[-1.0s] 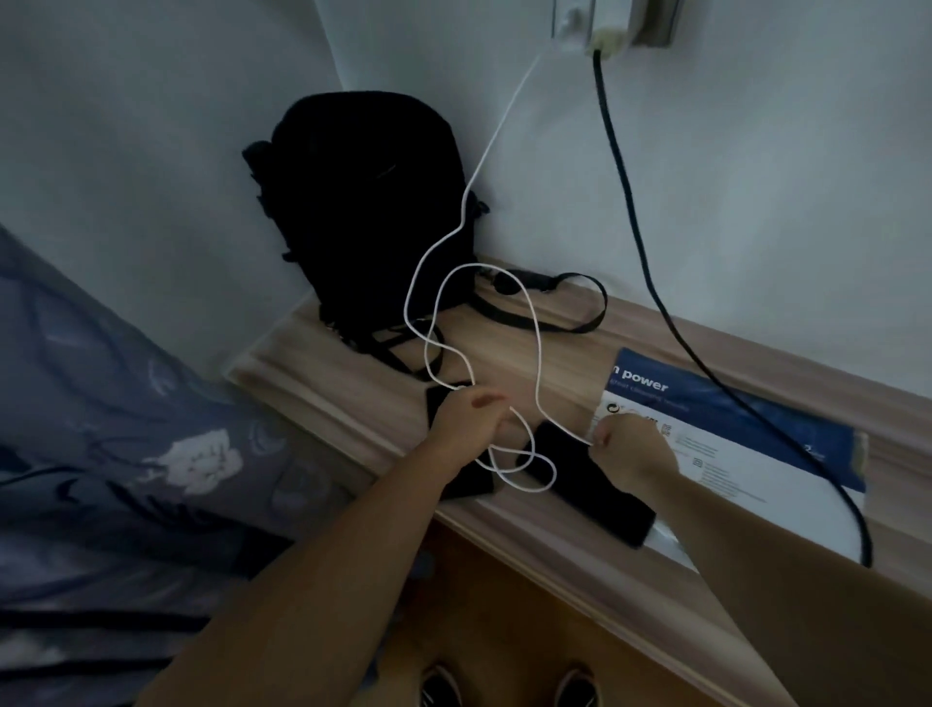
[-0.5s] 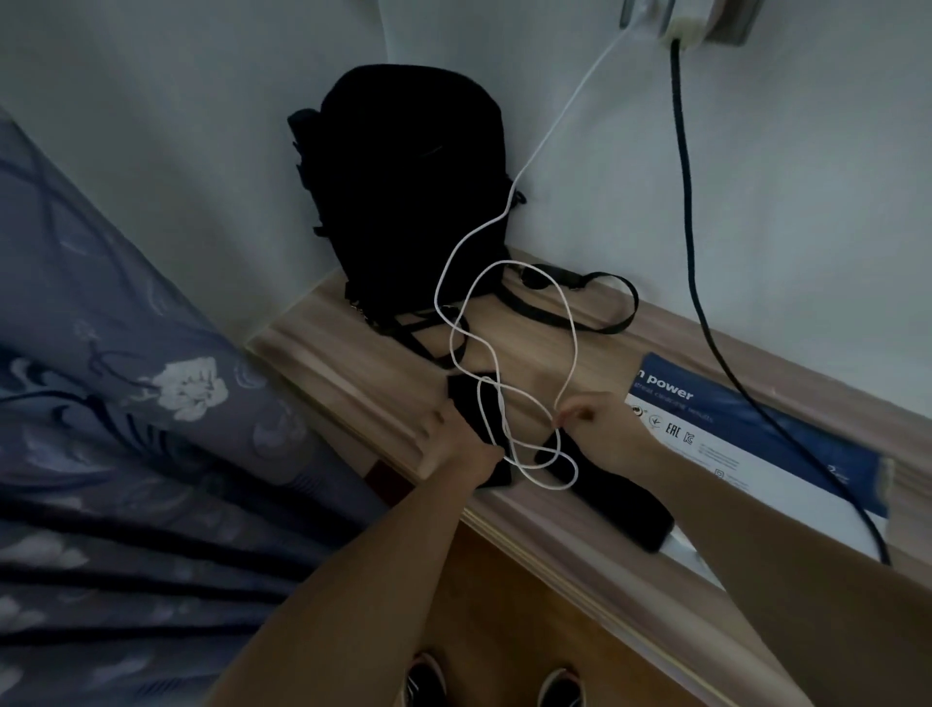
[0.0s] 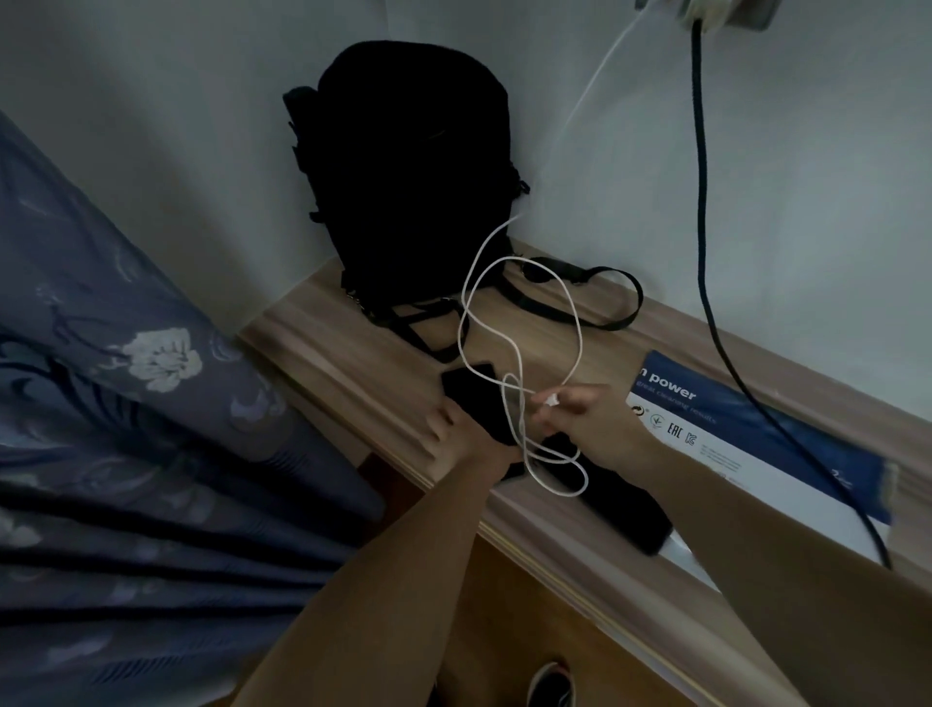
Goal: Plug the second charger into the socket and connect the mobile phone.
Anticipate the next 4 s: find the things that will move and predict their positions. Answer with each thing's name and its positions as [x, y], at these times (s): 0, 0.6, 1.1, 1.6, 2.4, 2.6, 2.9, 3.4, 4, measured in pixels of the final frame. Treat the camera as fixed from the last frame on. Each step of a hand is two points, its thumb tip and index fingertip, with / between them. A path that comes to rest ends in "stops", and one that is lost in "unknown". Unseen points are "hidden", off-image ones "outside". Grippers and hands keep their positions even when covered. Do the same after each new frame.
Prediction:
black smartphone: [486, 410] [491, 396] [394, 351] [431, 290] [419, 306] [410, 318] [411, 352] [423, 400] [425, 409]
white charging cable: [505, 341] [517, 341] [499, 339] [530, 308] [519, 313] [510, 317] [503, 307] [504, 335] [496, 335]
left hand: [529, 448]/[439, 398] [521, 428]/[470, 412] [417, 361]/[407, 367] [452, 300]/[453, 299] [443, 317]/[438, 323] [441, 330]/[430, 331] [436, 362]/[421, 359] [443, 412]/[434, 412] [445, 438]/[430, 460]
right hand: [539, 409]/[530, 403] [557, 389]/[557, 408] [554, 317]/[544, 340] [477, 352]/[482, 385] [478, 368]/[468, 392] [469, 375]/[461, 395] [465, 368]/[462, 405] [479, 428]/[514, 452] [469, 423]/[475, 427]

